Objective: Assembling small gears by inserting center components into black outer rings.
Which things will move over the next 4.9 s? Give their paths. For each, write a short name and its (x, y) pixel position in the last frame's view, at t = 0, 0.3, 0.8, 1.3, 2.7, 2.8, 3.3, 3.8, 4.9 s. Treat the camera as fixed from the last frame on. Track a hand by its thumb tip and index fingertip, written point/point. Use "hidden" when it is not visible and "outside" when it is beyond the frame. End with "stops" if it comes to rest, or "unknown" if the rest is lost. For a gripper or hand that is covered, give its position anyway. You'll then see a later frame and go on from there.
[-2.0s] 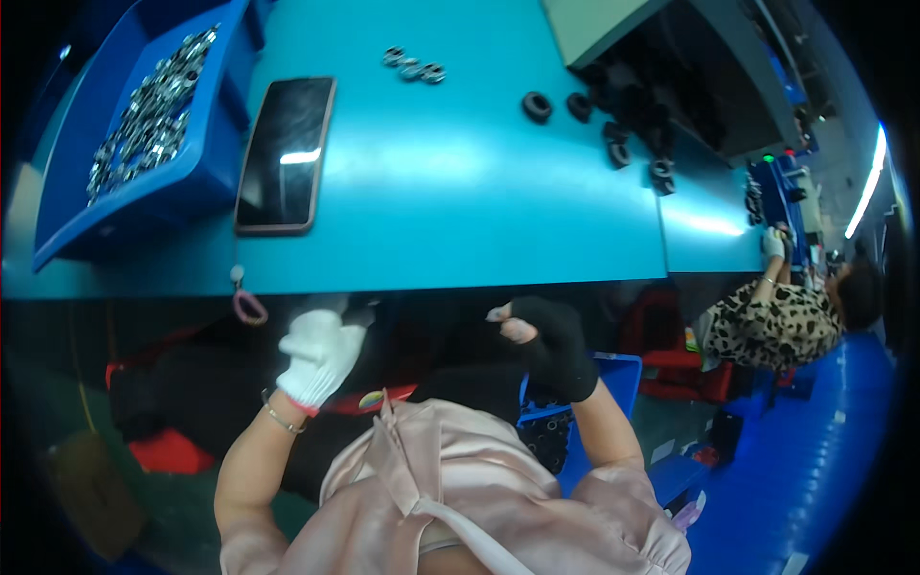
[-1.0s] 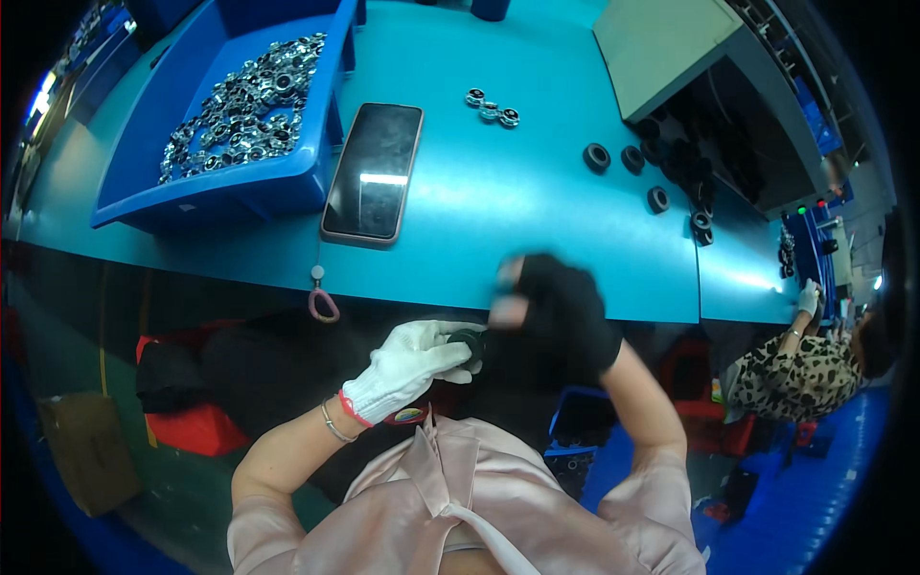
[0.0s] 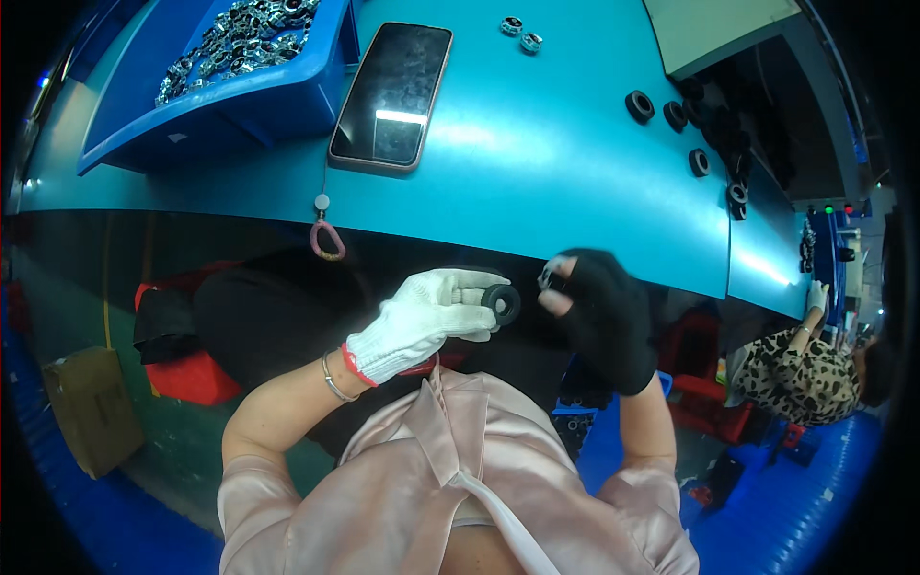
black rubber ring: (500, 303) (500, 306) (497, 308) (489, 306) hidden hidden (492, 294) (486, 304) (475, 310)
chrome center hub: (548, 275) (512, 309) (502, 314) hidden hidden hidden (493, 293) (487, 306) (474, 313)
left hand: (494, 312)/(501, 281) (495, 319)/(504, 287) (508, 328)/(493, 274) (499, 322)/(490, 285) (468, 322)/(456, 305) (471, 325)/(458, 318) (498, 299)/(498, 298) (495, 316)/(482, 323) (488, 326)/(492, 304)
right hand: (552, 292)/(561, 265) (516, 330)/(526, 307) (493, 342)/(506, 286) (488, 330)/(503, 298) (461, 337)/(461, 314) (455, 338)/(457, 318) (492, 318)/(500, 276) (483, 325)/(490, 293) (477, 342)/(481, 298)

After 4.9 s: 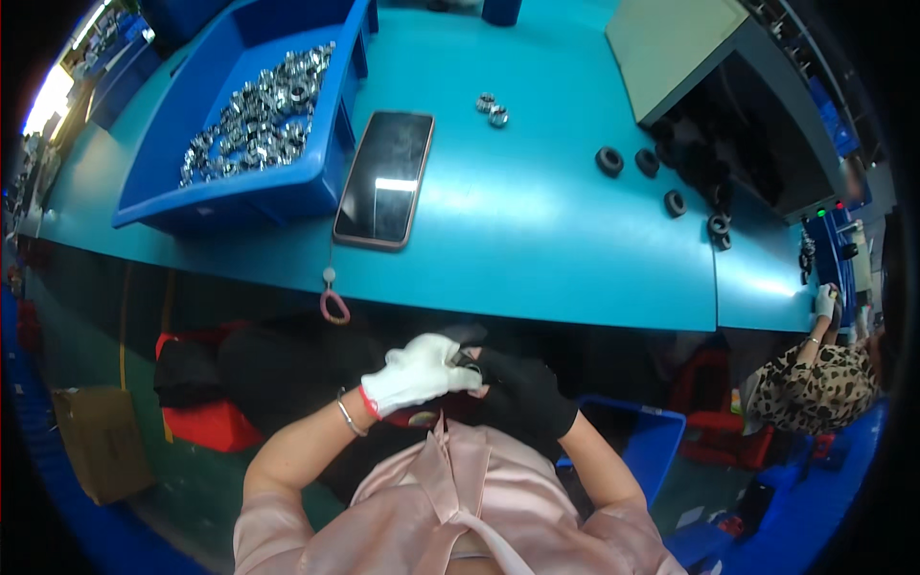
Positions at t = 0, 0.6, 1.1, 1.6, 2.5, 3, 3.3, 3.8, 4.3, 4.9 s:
chrome center hub: (470, 368) (479, 364) (487, 360) hidden hidden hidden hidden hidden hidden hidden
black rubber ring: (674, 203) (674, 203) (674, 203) (674, 203) (502, 359) (468, 348) (474, 356) (470, 344) (495, 363) (475, 363)
chrome center hub: (497, 116) (497, 116) (497, 116) (497, 116) (497, 116) (505, 131) (527, 139) (510, 205) (503, 366) hidden
left hand: (484, 379)/(489, 359) (492, 367)/(487, 366) (475, 350)/(491, 344) (471, 360)/(471, 348) (479, 356)/(497, 345) (474, 355)/(482, 340) (481, 354)/(490, 343) (469, 349)/(482, 329) (484, 370)/(496, 347) (489, 376)/(497, 353)
right hand: (475, 394)/(477, 355) (478, 377)/(489, 342) (480, 384)/(489, 341) (476, 385)/(483, 344) (513, 373)/(521, 334) (512, 136)/(508, 115) (539, 134)/(536, 124) (529, 223)/(523, 204) (511, 380)/(522, 347) (491, 385)/(494, 344)

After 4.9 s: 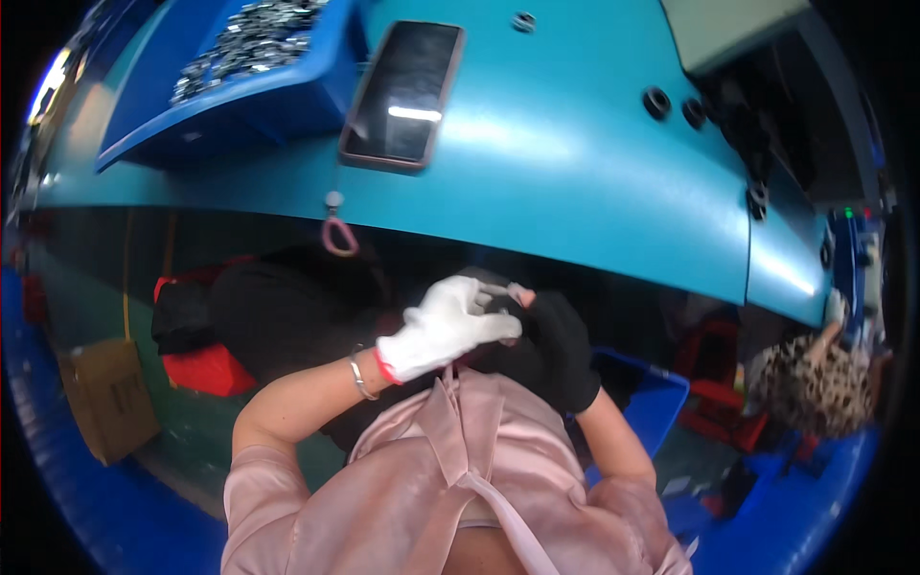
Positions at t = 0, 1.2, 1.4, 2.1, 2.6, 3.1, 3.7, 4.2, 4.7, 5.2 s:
black rubber ring: (505, 312) hidden hidden hidden (514, 295) (524, 298) (523, 299) (525, 298) (536, 317) (526, 320)
chrome center hub: hidden hidden hidden hidden hidden (523, 300) (523, 301) (530, 310) (536, 319) (524, 318)
left hand: (518, 328)/(527, 302) (525, 308)/(515, 290) (519, 269)/(506, 287) (524, 298)/(513, 290) (520, 304)/(515, 309) (514, 308)/(517, 297) (517, 305)/(524, 290) (509, 313)/(500, 303) (517, 322)/(519, 315) (522, 325)/(525, 317)
right hand: (518, 337)/(528, 293) (528, 305)/(526, 284) (524, 299)/(531, 264) (526, 301)/(520, 268) (525, 310)/(525, 286) (534, 309)/(525, 297) (525, 324)/(526, 282) (524, 323)/(533, 291) (525, 335)/(546, 295) (524, 340)/(538, 307)

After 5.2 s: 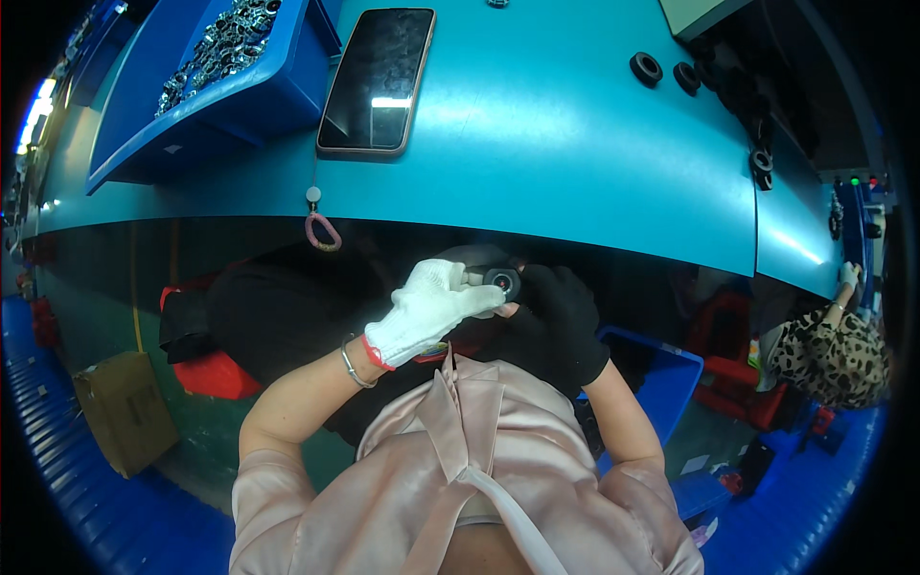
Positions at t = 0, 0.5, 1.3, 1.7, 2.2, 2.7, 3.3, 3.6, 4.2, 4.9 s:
black rubber ring: (762, 161) (762, 161) (762, 161) (760, 166) (476, 271) (484, 278) (494, 288) (507, 293) (503, 296) (475, 294)
chrome center hub: (497, 1) (497, 1) (497, 1) (497, 1) (497, 1) (515, 56) (519, 283) (529, 292) (519, 294) (461, 347)
left hand: (501, 291)/(505, 284) (497, 273)/(499, 275) (437, 263)/(422, 245) (480, 284)/(476, 252) (491, 286)/(503, 267) (494, 269)/(504, 236) (487, 286)/(504, 269) (490, 291)/(508, 281) (488, 295)/(497, 287) (483, 293)/(500, 261)
right hand: (507, 308)/(518, 271) (512, 303)/(514, 281) (632, 242)/(635, 242) (749, 175)/(764, 163) (513, 208)/(505, 160) (533, 68)/(528, 53) (528, 300)/(537, 268) (536, 307)/(546, 279) (528, 310)/(536, 285) (485, 361)/(469, 342)

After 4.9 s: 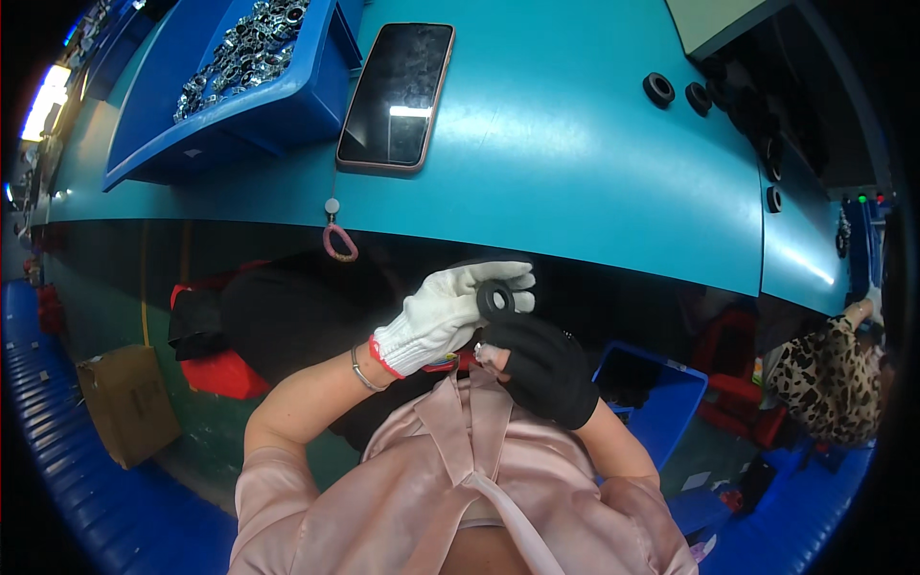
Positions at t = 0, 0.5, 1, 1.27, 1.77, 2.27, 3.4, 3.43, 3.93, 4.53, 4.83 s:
black rubber ring: (494, 299) (496, 320) (492, 323) (501, 316) (517, 303) (511, 299) (520, 308) (522, 308) hidden hidden hidden
chrome center hub: (479, 349) (468, 368) (461, 367) (467, 361) (528, 308) hidden hidden hidden hidden hidden hidden
left hand: (503, 298)/(519, 267) (505, 310)/(531, 271) (500, 314)/(531, 276) (509, 311)/(531, 281) (514, 305)/(528, 296) (517, 314)/(521, 296) (519, 311)/(518, 313) (520, 311)/(519, 314) (525, 311)/(517, 315) (512, 322)/(506, 315) (503, 325)/(500, 310)
right hand: (500, 363)/(487, 345) (490, 383)/(477, 375) (490, 391)/(470, 373) (492, 380)/(477, 369) (535, 323)/(540, 304) (520, 326)/(526, 293) (515, 323)/(527, 299) (519, 321)/(531, 297) (518, 333)/(526, 296) (499, 342)/(503, 304) (489, 338)/(496, 311)

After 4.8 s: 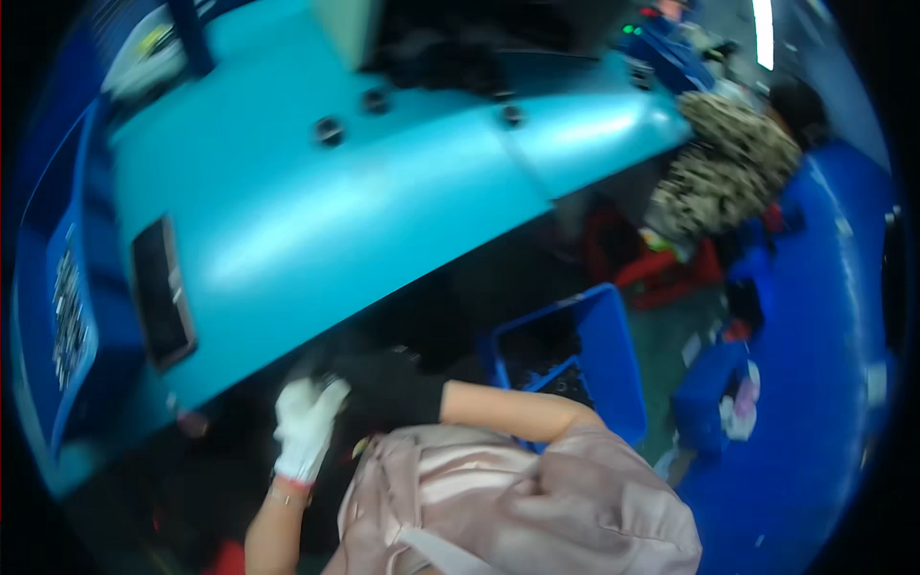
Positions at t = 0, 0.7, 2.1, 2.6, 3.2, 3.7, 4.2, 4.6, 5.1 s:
chrome center hub: hidden (359, 380) hidden (354, 383) (353, 361) hidden hidden hidden hidden
blue bin of chrome hubs: (69, 295) (69, 295) (69, 295) (69, 295) (69, 295) (69, 295) (69, 295) (69, 295) (80, 268)
left hand: (346, 385)/(339, 374) (356, 390)/(351, 395) (358, 398)/(343, 384) (342, 381)/(354, 369) (299, 389)/(300, 373) (324, 383)/(328, 373) (249, 400)/(220, 354) unknown
right hand: (343, 404)/(334, 377) (366, 401)/(352, 362) (367, 397)/(358, 375) (366, 389)/(352, 363) (368, 355)/(357, 375) (357, 401)/(338, 376) (394, 241)/(388, 218) (169, 208)/(172, 167) (293, 149)/(290, 136)

